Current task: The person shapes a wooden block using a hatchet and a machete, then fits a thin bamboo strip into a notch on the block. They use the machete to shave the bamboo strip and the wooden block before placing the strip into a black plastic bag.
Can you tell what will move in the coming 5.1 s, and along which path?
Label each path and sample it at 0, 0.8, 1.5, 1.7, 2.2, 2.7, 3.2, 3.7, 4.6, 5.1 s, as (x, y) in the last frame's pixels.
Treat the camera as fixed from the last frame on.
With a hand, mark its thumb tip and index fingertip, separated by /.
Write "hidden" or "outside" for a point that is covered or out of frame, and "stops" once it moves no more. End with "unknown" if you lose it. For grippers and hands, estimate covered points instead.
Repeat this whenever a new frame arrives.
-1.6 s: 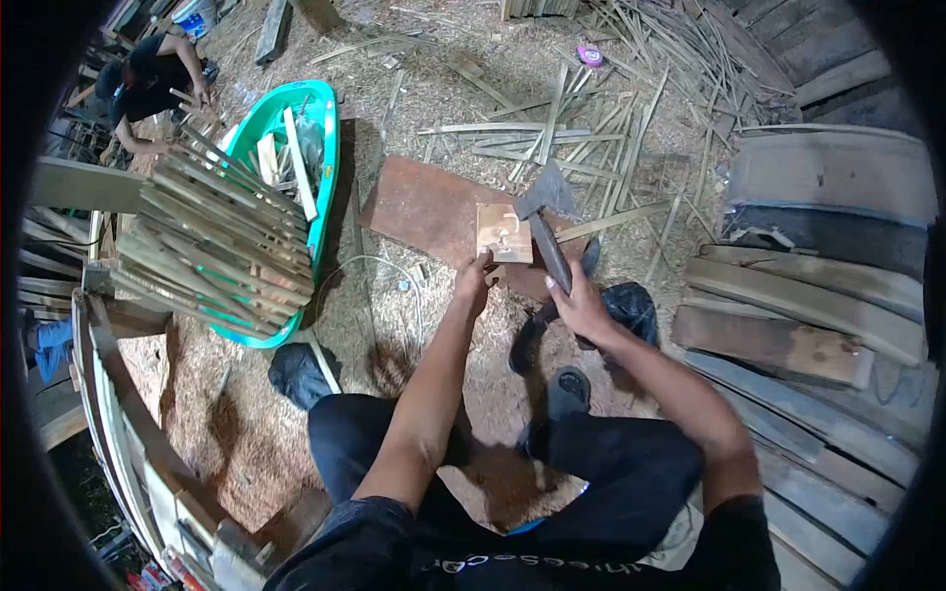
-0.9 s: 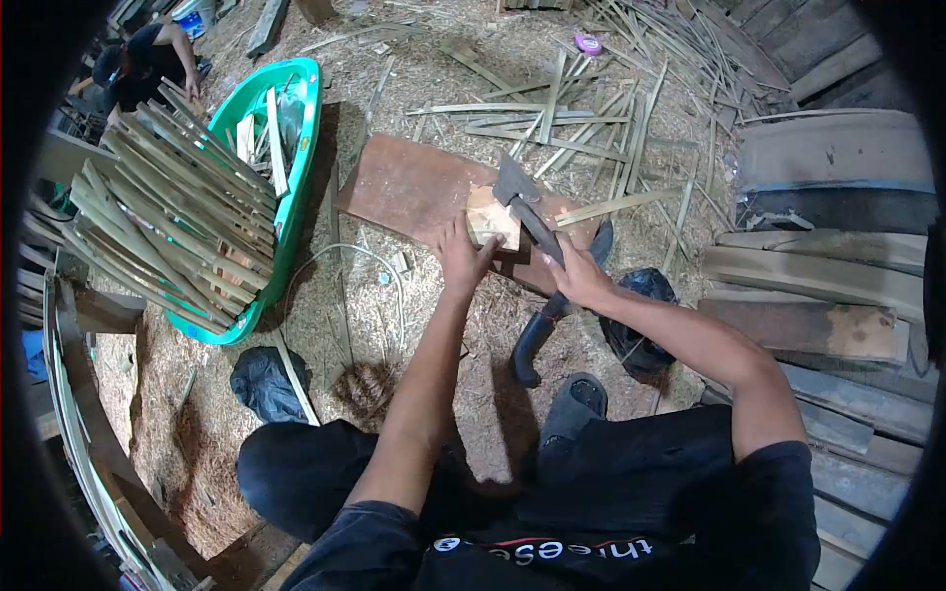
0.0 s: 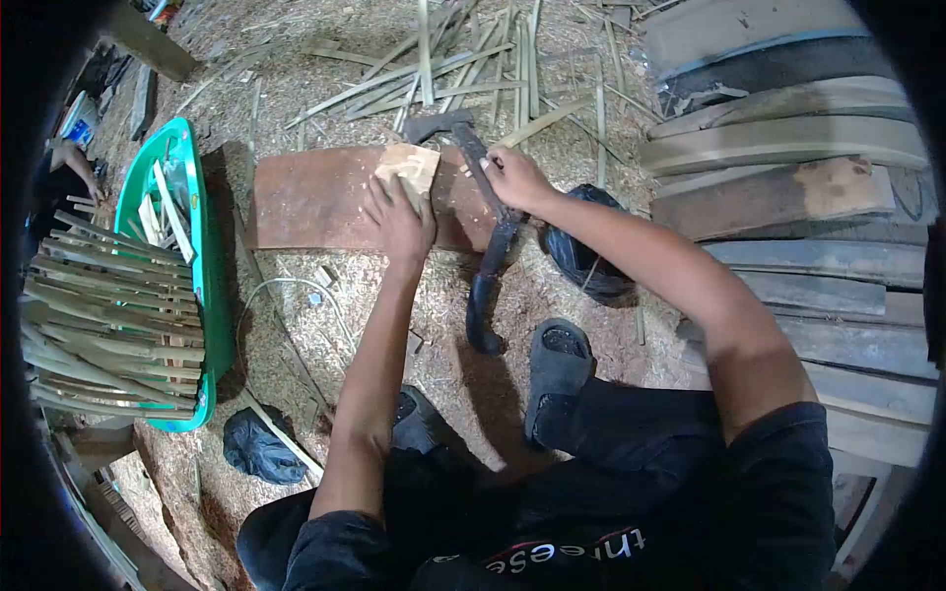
square wooden block: (408, 171) (402, 178) (402, 178) (402, 178) (402, 178) (402, 178) (402, 178) (411, 179) (372, 195) (387, 194)
wooden-handled hatchet: (473, 154) (476, 156) (476, 156) (476, 156) (476, 156) (476, 156) (476, 156) (466, 141) (428, 125) (446, 154)
left hand: (417, 195)/(393, 173) (542, 246)/(539, 223) (538, 251)/(537, 224) (540, 254)/(538, 225) (536, 268)/(552, 249) (509, 198)/(502, 187) (441, 193)/(435, 182) (378, 171)/(380, 174) (326, 221)/(333, 213) (337, 185)/(344, 184)
right hand: (485, 167)/(490, 157) (578, 265)/(581, 259) (583, 245)/(584, 239) (582, 247)/(583, 241) (579, 233)/(577, 226) (544, 184)/(538, 179) (470, 165)/(479, 140) (450, 179)/(457, 182) (419, 176)/(411, 163) (432, 196)/(432, 193)

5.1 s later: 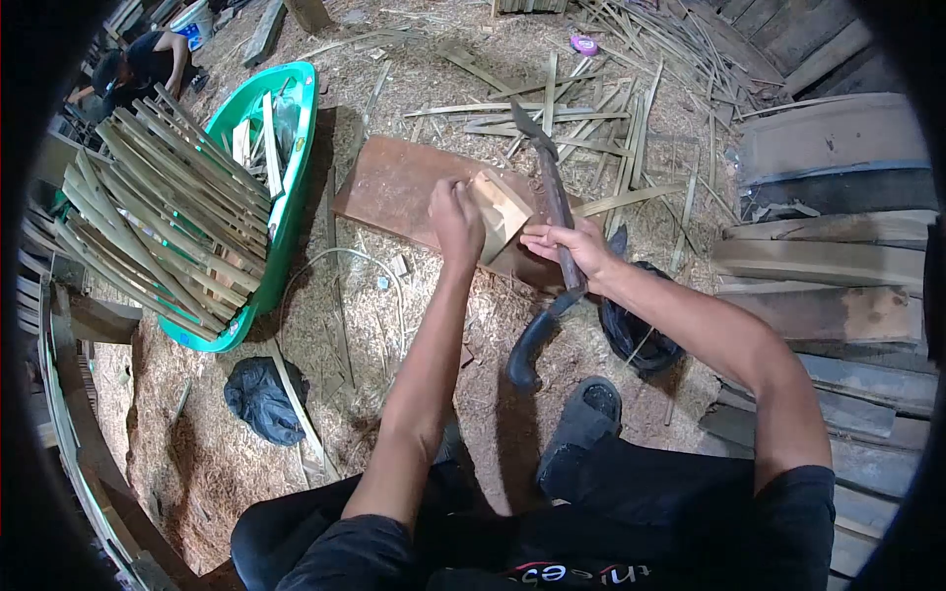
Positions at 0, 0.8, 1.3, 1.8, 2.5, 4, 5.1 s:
wooden-handled hatchet: (556, 195) (551, 229) (552, 209) (561, 204) (553, 214) (568, 196) (577, 216)
left hand: (457, 185)/(462, 187) (485, 206)/(483, 196) (482, 203)/(481, 193) (481, 206)/(482, 195) (481, 203)/(481, 194) (484, 199)/(481, 188) (527, 249)/(529, 213)
right hand: (541, 228)/(537, 225) (552, 245)/(555, 270) (553, 225)/(551, 247) (564, 211)/(553, 239) (555, 220)/(552, 245) (565, 213)/(577, 221) (545, 306)/(553, 330)

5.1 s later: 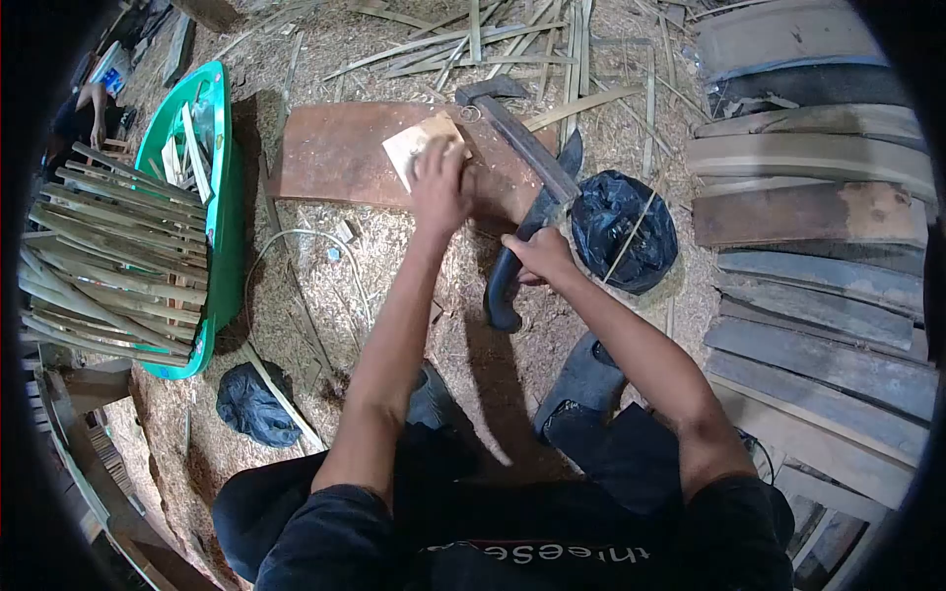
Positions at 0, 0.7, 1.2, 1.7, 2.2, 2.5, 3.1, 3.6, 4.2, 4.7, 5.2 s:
square wooden block: (424, 151) (426, 135) (421, 136) (415, 131) (418, 134) (414, 133) (401, 124) (411, 141) stops
black-handled machete: (535, 222) (514, 235) (477, 113) (457, 154) (471, 93) (470, 118) (487, 144) (469, 97) (456, 155) (455, 181) (470, 136)
left hand: (472, 180)/(464, 142) (436, 151)/(412, 122) (420, 148)/(393, 130) (420, 144)/(398, 127) (416, 144)/(392, 128) (416, 141)/(393, 126) (407, 124)/(390, 90) (415, 143)/(389, 105) stops
right hand: (506, 239)/(521, 263) (506, 276)/(481, 266) (455, 166)/(470, 181) (452, 181)/(468, 196) (448, 153)/(461, 176) (458, 175)/(466, 189) (465, 181)/(485, 187) (447, 146)/(463, 168) (453, 205)/(463, 215) (450, 227)/(459, 236) (454, 197)/(460, 209)

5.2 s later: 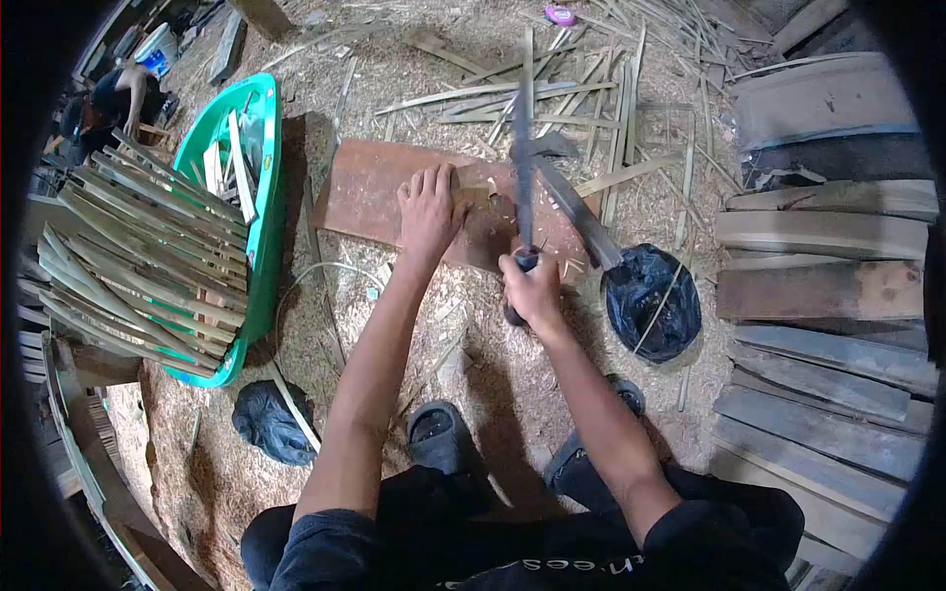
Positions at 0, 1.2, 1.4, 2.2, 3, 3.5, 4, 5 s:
square wooden block: (467, 197) (459, 183) (453, 174) (452, 226) (442, 233) (455, 216) (462, 199) (462, 194)
black-handled machete: (525, 207) (529, 202) (532, 192) (516, 230) (520, 235) (525, 230) (502, 237) (499, 246)
left hand: (467, 201)/(447, 162) (463, 192)/(446, 151) (461, 175)/(447, 134) (474, 263)/(450, 228) (455, 215)/(420, 196) (450, 245)/(456, 194) (460, 212)/(447, 182) (462, 209)/(447, 177)
right hand: (502, 261)/(505, 272) (506, 249)/(512, 268) (510, 233)/(515, 256) (495, 269)/(501, 282) (496, 275)/(504, 286) (503, 270)/(511, 286) (487, 277)/(498, 293) (489, 287)/(497, 298)

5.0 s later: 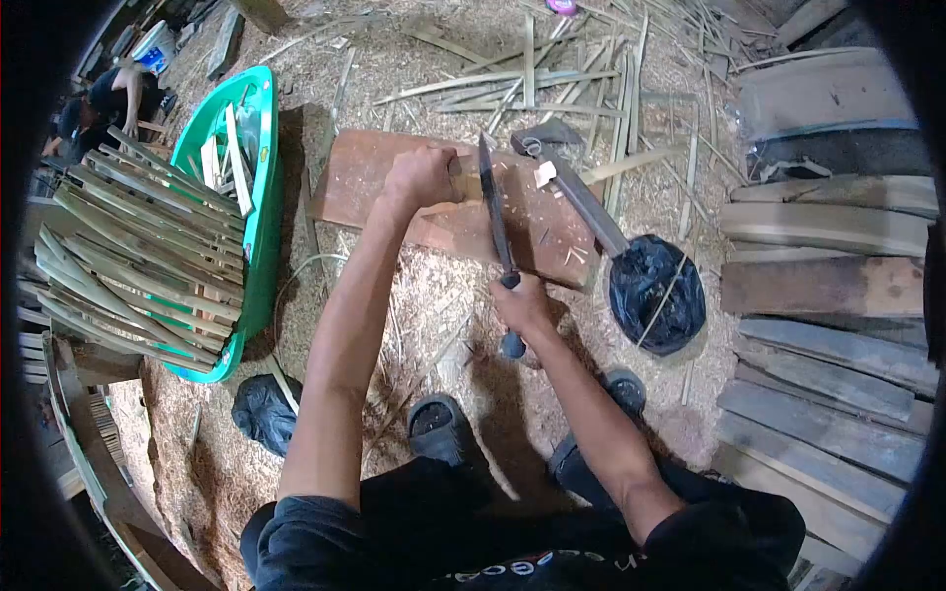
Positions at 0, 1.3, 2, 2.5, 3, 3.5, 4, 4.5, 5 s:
square wooden block: (461, 183) (443, 175) (438, 173) (444, 178) (457, 177) (454, 205) (460, 203) (465, 204) (469, 192)
black-handled machete: (500, 236) (498, 238) (513, 208) (507, 206) (533, 190) (536, 200) (518, 223) (509, 205) (498, 228)
left hand: (461, 198)/(446, 166) (456, 179)/(446, 132) (441, 189)/(439, 161) (446, 198)/(447, 162) (449, 187)/(445, 163) (460, 181)/(456, 165) (465, 246)/(455, 170) (465, 212)/(446, 190) (464, 207)/(445, 188)
right hand: (489, 278)/(497, 289) (488, 292)/(497, 305) (488, 259)/(497, 277) (488, 249)/(496, 267) (500, 235)/(506, 256) (507, 245)/(512, 263) (496, 268)/(505, 276) (487, 252)/(501, 274) (482, 276)/(492, 286)

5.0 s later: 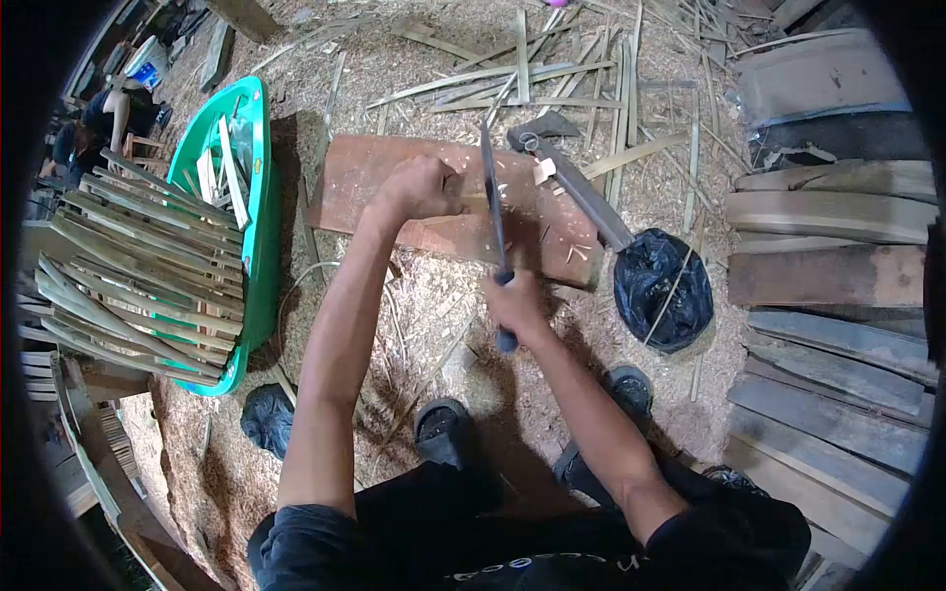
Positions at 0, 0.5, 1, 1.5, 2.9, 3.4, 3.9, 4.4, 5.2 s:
square wooden block: (466, 194) (457, 198) (451, 191) (444, 176) (461, 171) (459, 174) stops
black-handled machete: (497, 229) (526, 200) (505, 250) (516, 213) (490, 210) (507, 184) (501, 218) (503, 191) (492, 203)
left hand: (461, 210)/(440, 191) (460, 207)/(435, 191) (460, 202)/(432, 187) (453, 178)/(442, 128) (457, 210)/(445, 140) (458, 208)/(441, 140) (454, 207)/(441, 141) (456, 211)/(444, 145) (449, 196)/(449, 171)
right hand: (482, 279)/(494, 288) (503, 259)/(512, 265) (496, 284)/(507, 297) (497, 264)/(505, 283) (486, 258)/(498, 270) (486, 236)/(500, 245) (490, 260)/(503, 270) (488, 246)/(502, 254) (481, 244)/(498, 260)

